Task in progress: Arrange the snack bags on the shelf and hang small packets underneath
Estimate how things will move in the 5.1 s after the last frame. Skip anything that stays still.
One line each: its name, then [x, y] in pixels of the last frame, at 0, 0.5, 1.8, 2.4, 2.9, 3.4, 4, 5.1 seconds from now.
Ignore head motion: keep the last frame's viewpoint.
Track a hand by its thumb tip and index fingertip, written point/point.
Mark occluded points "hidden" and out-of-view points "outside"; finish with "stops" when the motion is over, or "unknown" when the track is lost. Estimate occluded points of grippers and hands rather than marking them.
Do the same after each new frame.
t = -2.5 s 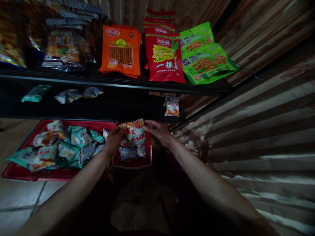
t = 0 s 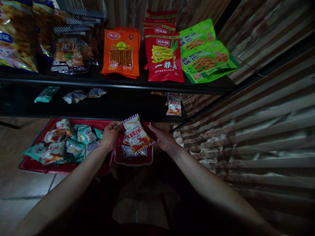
small white and orange snack packet with striped edges: [136, 134] [141, 134] [145, 129] [146, 128] [146, 128] [138, 127] [129, 129] [128, 128]
left hand: [124, 125]/[122, 125] [129, 127]/[130, 129] [137, 139]/[137, 139] [138, 140]/[140, 140] [138, 139]/[136, 136] [145, 136]/[136, 124] [131, 130]/[133, 125] [113, 123]/[115, 124]
right hand: [147, 125]/[147, 126] [148, 121]/[148, 121] [155, 119]/[156, 119] [156, 117]/[156, 117] [157, 116]/[157, 117] [144, 119]/[141, 119] [140, 130]/[139, 131] [141, 134]/[141, 132]

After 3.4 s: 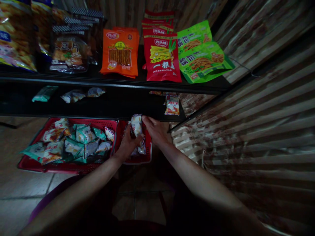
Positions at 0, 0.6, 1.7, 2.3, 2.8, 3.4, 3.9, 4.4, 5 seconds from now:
small white and orange snack packet with striped edges: [137, 126] [127, 128] [126, 127] [127, 129] [139, 123] [138, 122] [139, 123] [145, 118] [157, 98]
left hand: [144, 135]/[135, 123] [129, 129]/[132, 124] [112, 121]/[114, 123] [114, 124]/[119, 123] [117, 123]/[122, 123] [140, 136]/[138, 134] [137, 137]/[136, 136] [141, 130]/[142, 128] [150, 102]/[153, 100]
right hand: [143, 118]/[140, 118] [139, 129]/[138, 129] [140, 133]/[139, 130] [139, 139]/[129, 129] [146, 122]/[144, 122] [145, 124]/[144, 124] [147, 128]/[148, 126] [150, 126]/[152, 123] [160, 104]/[159, 102]

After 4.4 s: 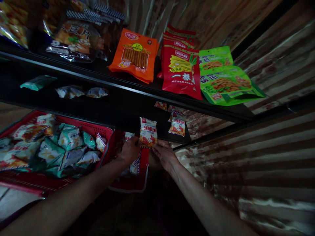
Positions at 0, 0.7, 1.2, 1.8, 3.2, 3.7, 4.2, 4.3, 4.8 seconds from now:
small white and orange snack packet with striped edges: [148, 133] [162, 112] [163, 112] [163, 112] [161, 110] stops
small white and orange snack packet with striped edges: hidden hidden hidden hidden [130, 141] [132, 145] [136, 152] [138, 150] [132, 138]
left hand: [139, 147]/[142, 146] [154, 115]/[157, 113] [156, 113]/[158, 112] [156, 112]/[155, 113] unknown
right hand: [152, 144]/[154, 141] [164, 119]/[163, 117] [165, 119]/[163, 114] [163, 119]/[162, 115] [138, 152]/[135, 148] unknown

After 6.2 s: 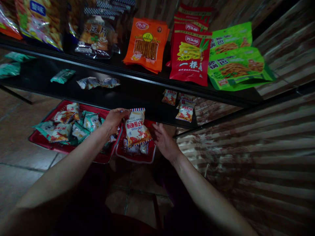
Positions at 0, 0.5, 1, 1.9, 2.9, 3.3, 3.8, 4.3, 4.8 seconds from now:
small white and orange snack packet with striped edges: [137, 129] [147, 130] [147, 129] [148, 132] [146, 123] [143, 120] [139, 123] stops
left hand: [130, 111]/[128, 111] [141, 121]/[143, 124] [140, 126]/[141, 124] [142, 129]/[144, 128] unknown
right hand: [159, 124]/[151, 126] [151, 123]/[150, 122] [155, 121]/[154, 122] [162, 120]/[162, 122] [149, 130]/[150, 125] [147, 133]/[147, 121] [153, 125]/[152, 123] [149, 133]/[151, 132] [149, 135]/[149, 131]

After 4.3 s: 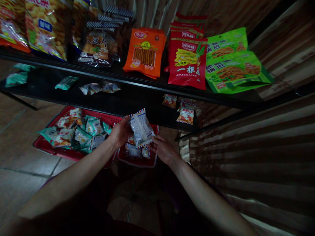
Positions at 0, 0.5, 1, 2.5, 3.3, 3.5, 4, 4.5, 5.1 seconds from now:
small white and orange snack packet with striped edges: [141, 128] [140, 129] [142, 142] [150, 131] [148, 135] [145, 130] [143, 123] [149, 124] [165, 125]
right hand: [150, 137]/[152, 136] [150, 139]/[150, 135] [151, 127]/[151, 127] [164, 121]/[165, 122] [160, 124]/[161, 121] [158, 126]/[159, 122] [150, 130]/[149, 124] [151, 131]/[150, 128] [168, 131]/[170, 127]

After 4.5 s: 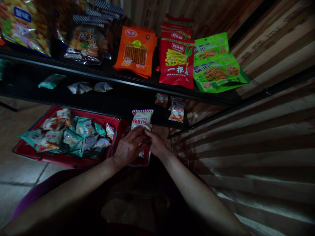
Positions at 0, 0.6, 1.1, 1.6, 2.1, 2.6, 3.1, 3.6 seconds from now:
small white and orange snack packet with striped edges: [142, 123] [157, 123] [163, 109] [164, 105] [163, 106] [163, 108] [161, 110] [161, 111]
left hand: [143, 141]/[146, 135] [156, 129]/[154, 129] [161, 113]/[159, 108] [162, 109]/[160, 106] [163, 111]/[158, 107] [163, 104]/[157, 100] stops
right hand: [144, 130]/[143, 127] [161, 130]/[162, 126] [166, 117]/[167, 114] [167, 113]/[167, 110] [167, 114]/[167, 109] [167, 105]/[169, 102] [165, 103]/[167, 100] [166, 102]/[166, 100]

